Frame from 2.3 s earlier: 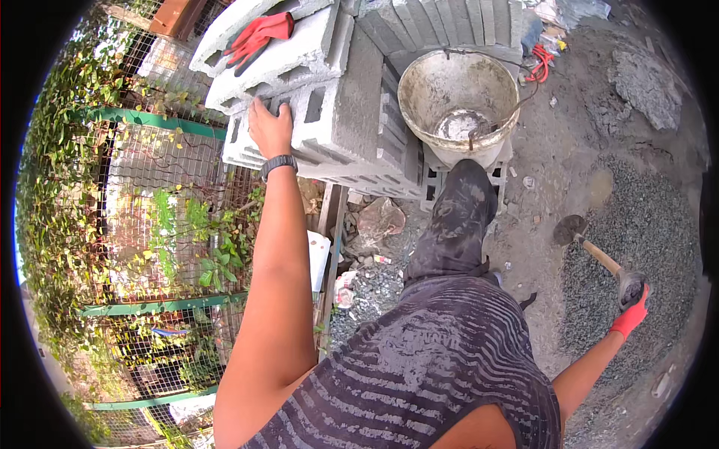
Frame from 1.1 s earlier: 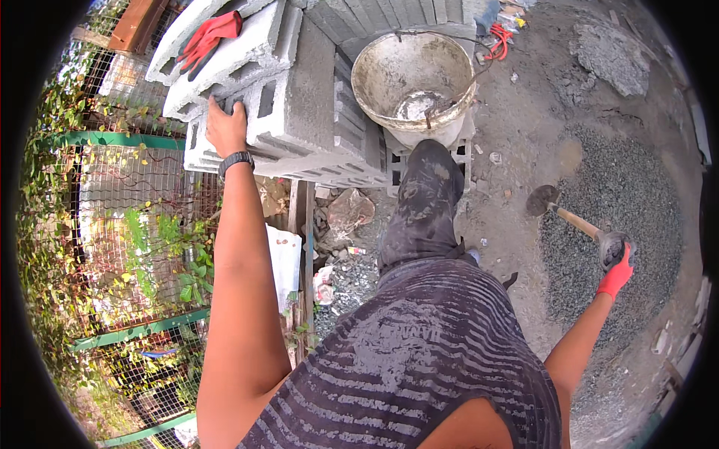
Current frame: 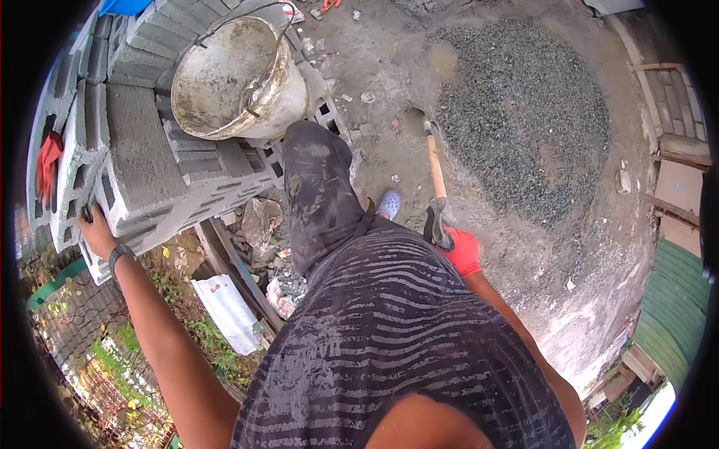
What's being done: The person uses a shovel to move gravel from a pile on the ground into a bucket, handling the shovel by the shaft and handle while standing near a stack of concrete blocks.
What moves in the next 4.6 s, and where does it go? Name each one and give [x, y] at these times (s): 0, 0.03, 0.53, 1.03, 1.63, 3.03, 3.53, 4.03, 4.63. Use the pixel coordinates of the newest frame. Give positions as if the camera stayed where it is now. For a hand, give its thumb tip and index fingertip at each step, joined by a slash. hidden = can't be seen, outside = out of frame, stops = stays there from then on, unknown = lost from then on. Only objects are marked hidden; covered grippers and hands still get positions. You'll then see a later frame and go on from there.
wooden-shafted shovel with D-handle: [436, 168] [435, 168] [434, 164] [433, 164] [433, 165] [432, 165] [432, 166] [457, 129] [470, 99]
right hand: [440, 242]/[446, 225] [439, 243]/[445, 227] [435, 242]/[441, 224] [433, 242]/[439, 225] [432, 243]/[439, 225] [431, 243]/[438, 225] [434, 243]/[439, 226] [496, 151]/[501, 144] [524, 70]/[529, 78]

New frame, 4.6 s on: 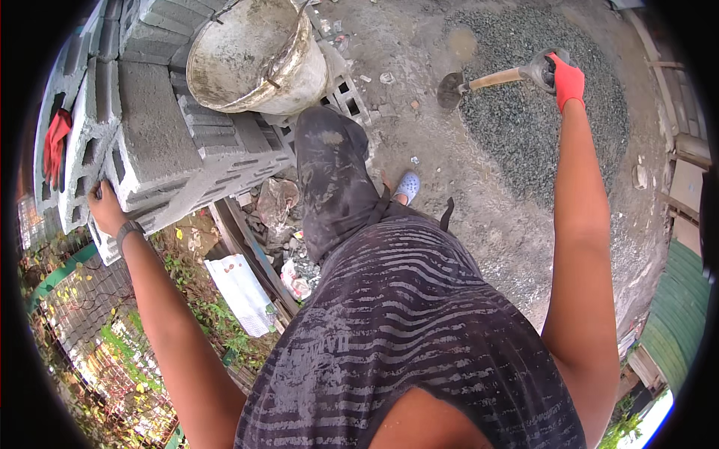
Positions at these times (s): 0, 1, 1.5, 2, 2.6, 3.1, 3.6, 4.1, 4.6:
wooden-shafted shovel with D-handle: [493, 79] [466, 70] [475, 75] stops
right hand: [547, 52]/[552, 60] [509, 45]/[525, 39] [527, 49]/[539, 45] [526, 52]/[536, 48] [528, 53]/[539, 51] [531, 53]/[541, 51] [536, 55]/[544, 55] stops

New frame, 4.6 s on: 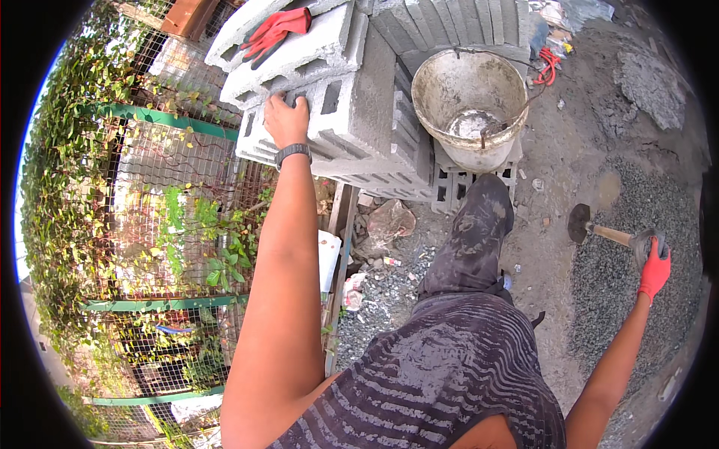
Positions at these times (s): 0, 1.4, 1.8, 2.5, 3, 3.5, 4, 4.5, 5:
wooden-shafted shovel with D-handle: [611, 235] [616, 235] [619, 238] [620, 242] [615, 249] [601, 251] [599, 275] [642, 276] [668, 250]
right hand: [656, 238]/[663, 242] [653, 236]/[663, 244] [654, 240]/[662, 246] [654, 248]/[664, 258] [641, 259]/[652, 267] [615, 269]/[625, 276] [600, 315]/[606, 313] [634, 309]/[638, 306] [657, 274]/[660, 275]

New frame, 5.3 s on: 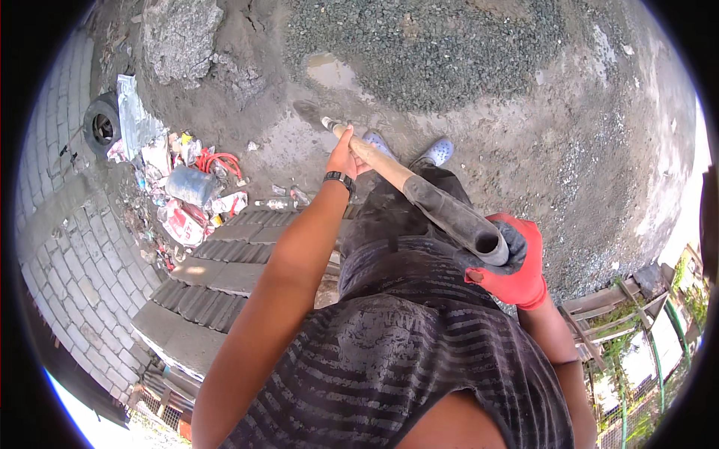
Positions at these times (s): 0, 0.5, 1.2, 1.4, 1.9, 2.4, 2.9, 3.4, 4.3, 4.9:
wooden-shafted shovel with D-handle: [382, 164] [413, 136] [425, 130] [420, 131] [405, 123] [379, 93] [377, 66] [398, 85] [377, 97] [387, 82]
left hand: [353, 125]/[362, 136] [387, 114]/[385, 119] [425, 121]/[422, 126] [422, 120]/[420, 125] [401, 110]/[399, 114] [378, 81]/[376, 86] [379, 55]/[377, 60] [408, 76]/[405, 81] [391, 91]/[387, 95] [400, 70]/[395, 76]
right hand: [471, 265]/[478, 231] [545, 195]/[534, 196] [526, 201]/[518, 204] [519, 198]/[511, 199] [494, 177]/[486, 178] [480, 158]/[475, 163] [505, 179]/[495, 189] [499, 230]/[486, 240] [485, 242]/[473, 251] [483, 233]/[468, 241]

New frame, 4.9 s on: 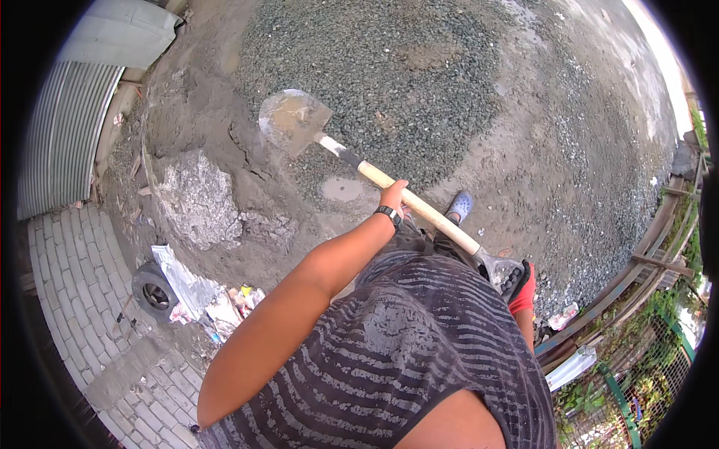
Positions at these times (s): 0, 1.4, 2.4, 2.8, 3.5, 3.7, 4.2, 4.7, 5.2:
wooden-shafted shovel with D-handle: [402, 195] [375, 174] [427, 212] [442, 211] [437, 210] [435, 210] [420, 205] [402, 202] [383, 195]
left hand: [406, 181]/[405, 186] [369, 159]/[369, 164] [433, 209]/[432, 214] [445, 207]/[444, 212] [442, 203]/[442, 206] [440, 202]/[440, 206] [422, 199]/[422, 203] [402, 194]/[402, 198] [393, 186]/[395, 190]
right hand: [527, 261]/[520, 274] [511, 222]/[499, 238] [522, 223]/[521, 228] [530, 226]/[529, 230] [530, 218]/[526, 222] [526, 213]/[523, 217] [505, 205]/[503, 209] [502, 199]/[498, 204] [524, 204]/[522, 214]

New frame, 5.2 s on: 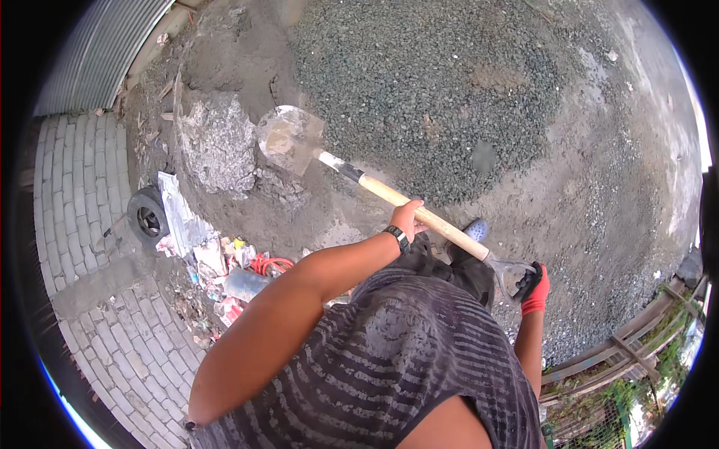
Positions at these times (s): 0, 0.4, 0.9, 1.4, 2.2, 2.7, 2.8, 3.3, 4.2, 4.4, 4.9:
wooden-shafted shovel with D-handle: [407, 205] [411, 210] [418, 225] [452, 210] [433, 219] [442, 203] [459, 187] [469, 187] [449, 189] [508, 210] [608, 292]
left hand: [420, 201]/[421, 204] [420, 203]/[420, 206] [423, 218]/[423, 221] [466, 213]/[463, 215] [444, 218]/[442, 219] [452, 199]/[448, 201] [468, 186]/[463, 189] [483, 193]/[475, 193] [456, 176]/[449, 179] [505, 193]/[499, 196] [403, 184]/[395, 178]
right hand: [538, 261]/[533, 270] [537, 284]/[529, 289] [524, 306]/[514, 310] [524, 322]/[514, 328] [519, 320]/[510, 324] [519, 310]/[510, 314] [520, 308]/[510, 314] [520, 314]/[508, 320] [528, 300]/[516, 305] [575, 339]/[566, 333] [614, 330]/[613, 338]

